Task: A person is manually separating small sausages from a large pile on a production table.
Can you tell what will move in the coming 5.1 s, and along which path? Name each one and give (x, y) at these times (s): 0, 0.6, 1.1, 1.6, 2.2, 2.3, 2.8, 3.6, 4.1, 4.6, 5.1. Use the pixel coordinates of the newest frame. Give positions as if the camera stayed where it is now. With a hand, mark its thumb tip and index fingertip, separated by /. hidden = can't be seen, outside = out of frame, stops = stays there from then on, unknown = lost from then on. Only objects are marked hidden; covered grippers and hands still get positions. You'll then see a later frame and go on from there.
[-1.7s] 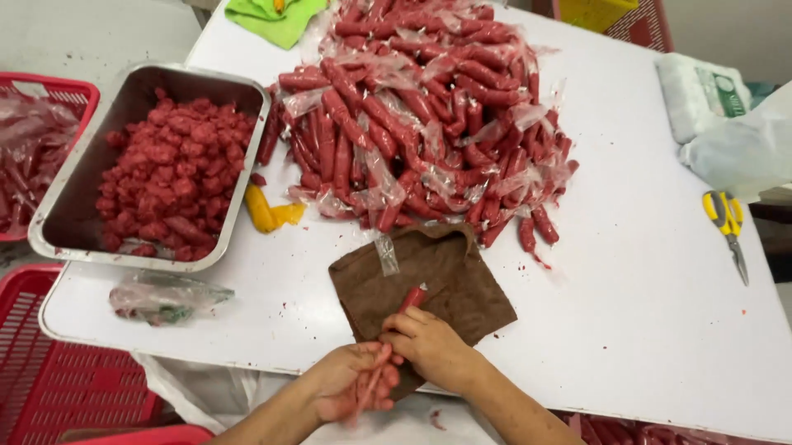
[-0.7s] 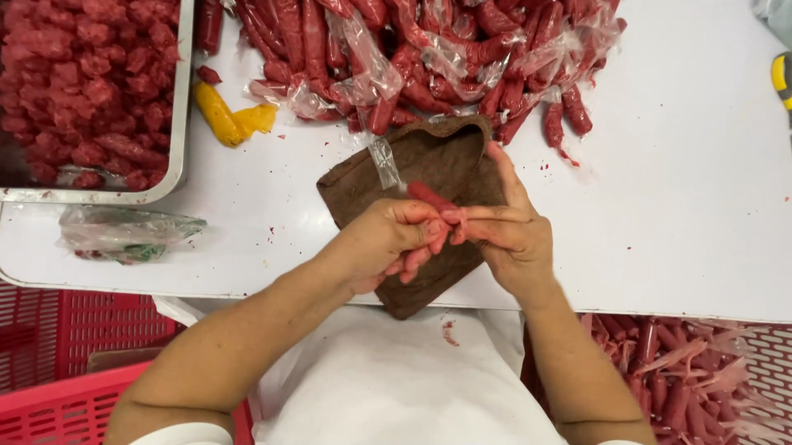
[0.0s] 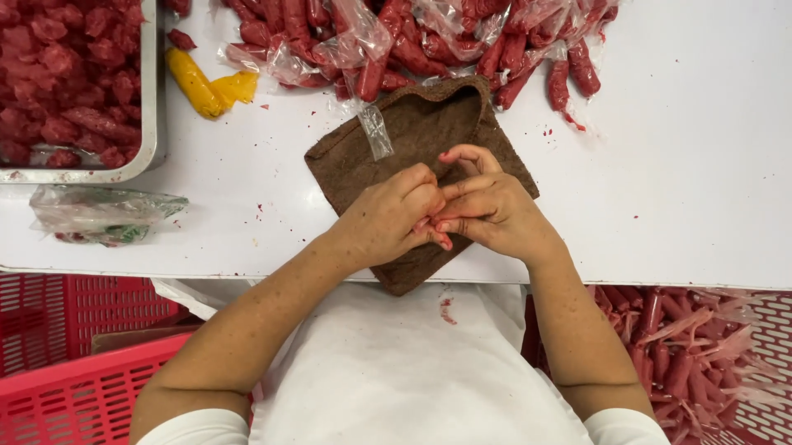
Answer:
red sausage in clear casing: (436, 222) (436, 199) (534, 267) hidden hidden hidden hidden hidden hidden hidden hidden
red sausage in clear casing: (583, 69) (583, 69) (583, 69) (602, 71) (496, 203) (473, 213) (473, 198) (452, 193) (415, 213) (424, 310) (410, 194)
left hand: (452, 242)/(433, 209) (435, 198)/(439, 182) (517, 138)/(514, 145) (589, 68)/(593, 73) (458, 185)/(466, 153) (472, 178)/(480, 129) (520, 130)/(530, 143) (517, 154)/(498, 171) (395, 265)/(400, 280) (435, 266)/(435, 272) (450, 210)/(453, 230)
right hand: (433, 227)/(432, 219) (425, 195)/(446, 172) (542, 242)/(524, 250) (589, 323)/(583, 296) (612, 140)/(573, 160) (585, 133)/(548, 157) (494, 166)/(479, 180) (455, 193)/(441, 205) (397, 268)/(397, 262) (477, 292)/(472, 292) (466, 190)/(465, 191)

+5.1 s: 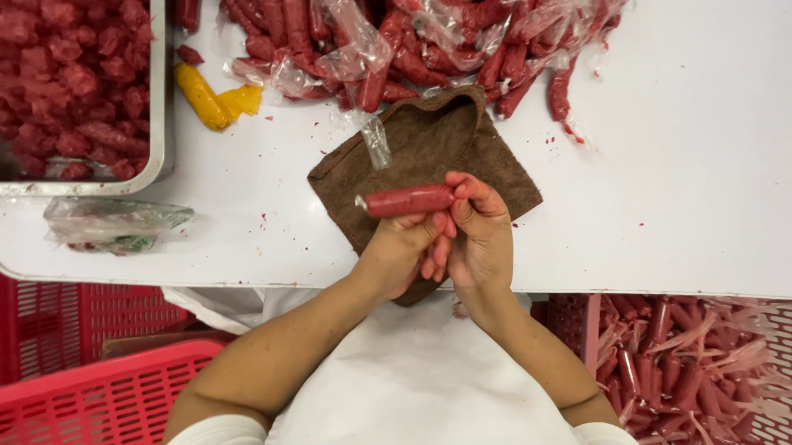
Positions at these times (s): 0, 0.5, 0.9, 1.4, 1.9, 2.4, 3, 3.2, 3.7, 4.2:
red sausage in clear casing: (410, 200) (440, 193) (411, 223) (374, 212) (312, 229) (160, 323) (297, 278) (356, 196) (460, 218) hidden
left hand: (448, 216)/(452, 236) (456, 209)/(443, 167) (440, 227)/(419, 236) (406, 222)/(383, 214) (357, 250)/(371, 210) (254, 333)/(268, 287) (369, 233)/(363, 202) (366, 221)/(347, 141) (475, 179)/(480, 191) (363, 227)/(403, 278)
right hand: (465, 196)/(464, 197) (485, 190)/(498, 164) (455, 221)/(445, 203) (423, 195)/(415, 203) (365, 204)/(373, 200) (619, 18)/(604, 36) (350, 193)/(350, 219) (389, 190)/(382, 211) (461, 215)/(461, 236) (415, 248)/(409, 255)

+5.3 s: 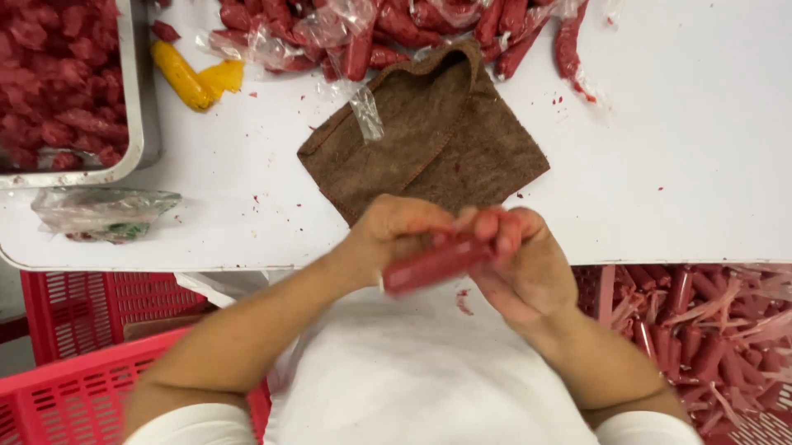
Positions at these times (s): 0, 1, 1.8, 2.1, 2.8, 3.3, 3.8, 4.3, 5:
red sausage in clear casing: (436, 265) (446, 209) (447, 221) (488, 240) hidden hidden hidden hidden hidden
red sausage in clear casing: (567, 47) (567, 47) (567, 47) (567, 47) (567, 47) (510, 170) (454, 179) (415, 209) (363, 219)
left hand: (450, 248)/(456, 244) (465, 230)/(440, 200) (459, 202)/(465, 210) (449, 152)/(459, 159) (480, 180)/(495, 166) (469, 140)/(483, 107) (462, 203)/(465, 163) (425, 218)/(411, 221) (382, 234)/(373, 208)
right hand: (485, 259)/(495, 260) (449, 213)/(444, 211) (443, 207)/(433, 182) (494, 207)/(480, 211) (569, 88)/(557, 72) (620, 77)/(595, 102) (570, 127)/(546, 140) (451, 213)/(422, 171) (404, 195)/(395, 209)

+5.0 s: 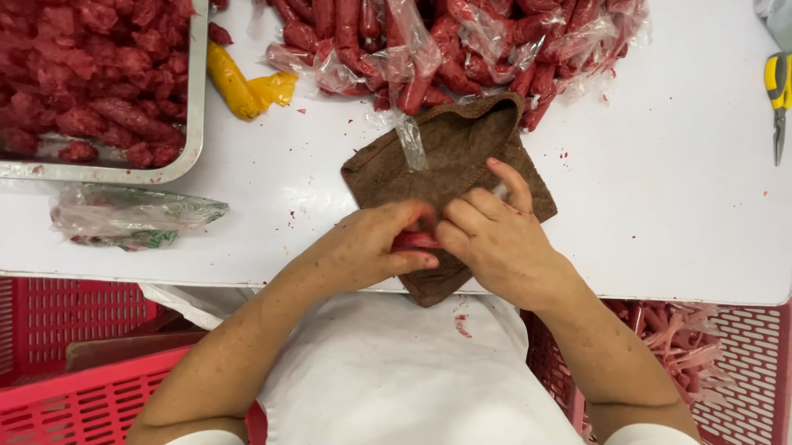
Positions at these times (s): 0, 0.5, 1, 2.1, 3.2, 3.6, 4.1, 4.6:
red sausage in clear casing: (415, 241) (358, 240) (246, 290) (441, 237) (471, 258) (465, 235) (472, 238) (467, 253)
left hand: (438, 257)/(426, 231) (391, 277)/(400, 190) (259, 275)/(289, 263) (412, 293)/(419, 306) (489, 292)/(475, 256) (473, 278)/(461, 256) (477, 238)/(472, 237) (485, 256)/(495, 237)
right hand: (465, 222)/(452, 234) (426, 200)/(421, 206) outside (453, 287)/(433, 285) (475, 263)/(470, 266) (471, 234)/(476, 234) (459, 240)/(463, 230) (455, 254)/(442, 242)

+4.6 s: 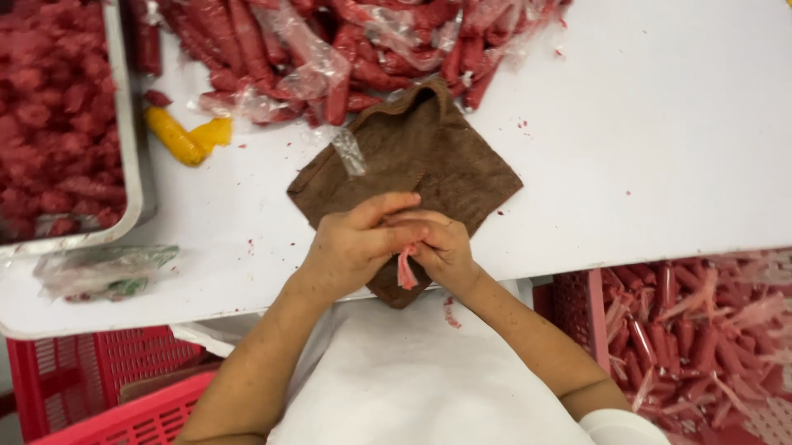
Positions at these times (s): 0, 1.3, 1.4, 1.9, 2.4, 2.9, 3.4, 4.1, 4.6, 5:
red sausage in clear casing: (339, 87) (339, 87) (339, 87) (349, 137) (339, 226) (339, 242) (336, 253) (290, 244) (137, 389) (242, 318)
left hand: (409, 245)/(421, 224) (417, 215)/(422, 204) (365, 145)/(361, 134) (343, 174)/(341, 150) (355, 235)/(348, 243) (363, 244)/(361, 244) (368, 268)/(361, 242) (346, 267)/(336, 189) (193, 406)/(212, 354) (300, 268)/(301, 216)
right hand: (407, 248)/(398, 238) (441, 245)/(428, 251) (420, 230)/(411, 219) (402, 230)/(393, 187) (464, 159)/(457, 112) (374, 236)/(375, 223) (361, 239)/(372, 232) (314, 239)/(318, 227) outside (248, 235)/(246, 251)

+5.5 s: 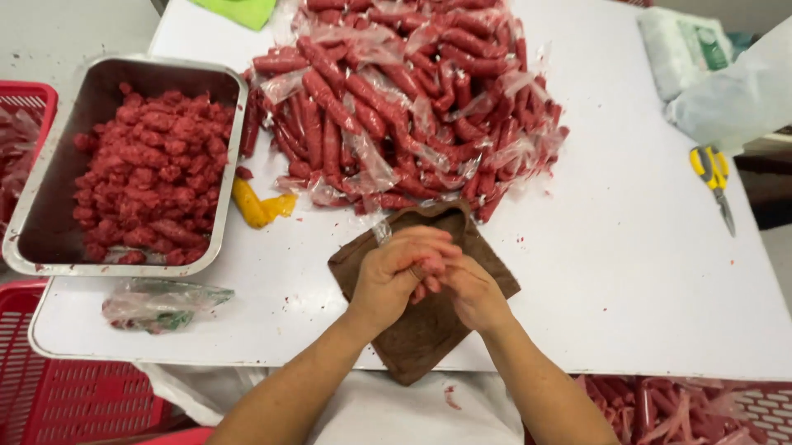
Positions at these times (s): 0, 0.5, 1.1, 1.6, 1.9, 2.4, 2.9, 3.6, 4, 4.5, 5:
red sausage in clear casing: (428, 274) (468, 296) (456, 393) (434, 252) (440, 310) (445, 309) (454, 297) hidden hidden hidden hidden
red sausage in clear casing: (382, 108) (382, 108) (382, 108) (382, 108) (382, 108) (382, 108) (382, 108) (403, 116) (430, 290) (425, 288) (408, 285)
left hand: (437, 262)/(446, 263) (446, 309)/(447, 307) (421, 376)/(423, 385) (447, 290)/(448, 305) (437, 310)/(435, 327) (456, 322)/(439, 308) (455, 292)/(461, 294) (404, 120)/(394, 110) (471, 259)/(458, 281) (439, 297)/(430, 297) (423, 293)/(396, 298)
right hand: (431, 282)/(430, 293) (470, 309)/(463, 318) (462, 384)/(459, 400) (460, 276)/(450, 282) (459, 306)/(449, 317) (450, 312)/(442, 303) (442, 293)/(444, 283) (651, 399)/(641, 366) (504, 237)/(483, 207) (438, 306)/(434, 262) (449, 285)/(438, 290)

